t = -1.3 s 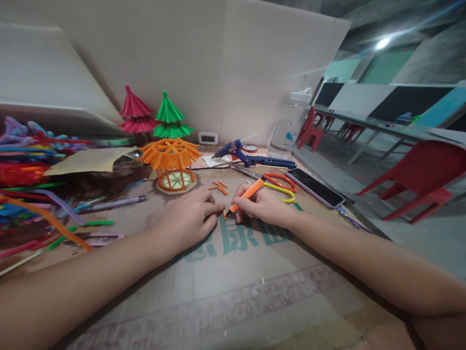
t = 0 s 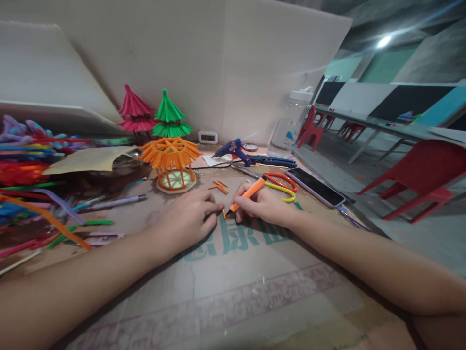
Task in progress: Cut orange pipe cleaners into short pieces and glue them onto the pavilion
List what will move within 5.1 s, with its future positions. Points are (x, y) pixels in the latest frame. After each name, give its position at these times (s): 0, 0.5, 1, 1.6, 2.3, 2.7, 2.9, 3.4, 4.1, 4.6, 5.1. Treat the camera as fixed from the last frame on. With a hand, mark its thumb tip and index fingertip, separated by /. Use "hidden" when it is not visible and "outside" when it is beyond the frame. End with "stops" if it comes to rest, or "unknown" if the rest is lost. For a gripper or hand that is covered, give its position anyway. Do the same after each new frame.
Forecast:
left hand: (215, 214)/(223, 213) (216, 214)/(217, 217) (216, 225)/(220, 225) (218, 224)/(226, 222) stops

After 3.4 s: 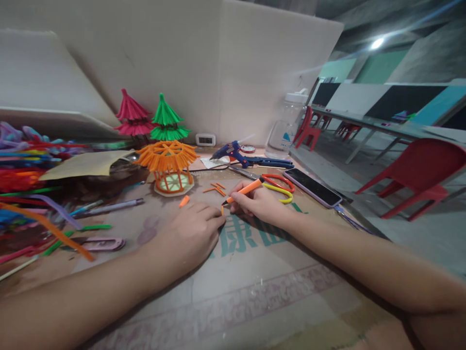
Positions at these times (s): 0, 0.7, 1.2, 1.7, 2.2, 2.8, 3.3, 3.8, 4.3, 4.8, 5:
orange marker pen: (243, 193) (243, 193) (243, 192) (242, 196) (243, 193) (243, 193) (243, 193) (243, 192) (260, 180) (252, 186) (252, 187)
left hand: (218, 226)/(226, 223) (217, 227)/(223, 223) (218, 226)/(224, 223) (217, 227)/(223, 223) (217, 227)/(223, 223) (217, 226)/(222, 222) (216, 225)/(221, 223) (216, 225)/(220, 223) (215, 220)/(220, 207) stops
right hand: (228, 195)/(231, 199) (227, 199)/(233, 202) (229, 196)/(233, 199) (228, 201)/(233, 205) (228, 198)/(233, 201) (228, 197)/(233, 201) (228, 196)/(232, 200) (228, 197)/(232, 200) (242, 178)/(238, 178) (247, 188)/(244, 185) (248, 187)/(244, 184)

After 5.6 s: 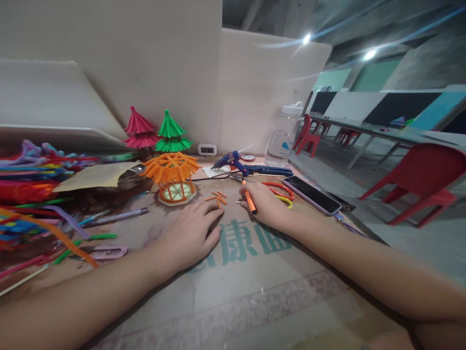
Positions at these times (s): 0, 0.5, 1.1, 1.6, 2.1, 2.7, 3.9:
orange marker pen: (249, 198) (242, 213) (240, 223) (241, 222) (240, 221) (241, 214) (254, 196)
short thin stick piece: (239, 202) (232, 211) (222, 225) (221, 225) (223, 214) (230, 219) (229, 217)
left hand: (219, 225)/(225, 213) (216, 228)/(224, 215) (221, 227)/(219, 228) (220, 228)/(215, 225) (223, 228)/(228, 225) (223, 228)/(229, 224) (222, 230)/(235, 228)
right hand: (242, 203)/(239, 197) (235, 212)/(233, 211) (228, 239)/(228, 226) (227, 232)/(228, 222) (229, 228)/(228, 220) (229, 228)/(228, 211) (241, 190)/(235, 195)

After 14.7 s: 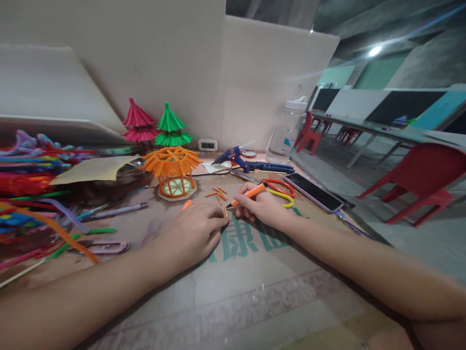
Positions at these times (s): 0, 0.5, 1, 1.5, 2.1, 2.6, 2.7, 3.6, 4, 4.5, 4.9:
left hand: (221, 227)/(228, 228) (221, 226)/(228, 227) (221, 226)/(227, 228) (221, 226)/(228, 228) (221, 227)/(229, 227) (221, 227)/(229, 227) (221, 227)/(230, 226) (218, 220)/(232, 213) stops

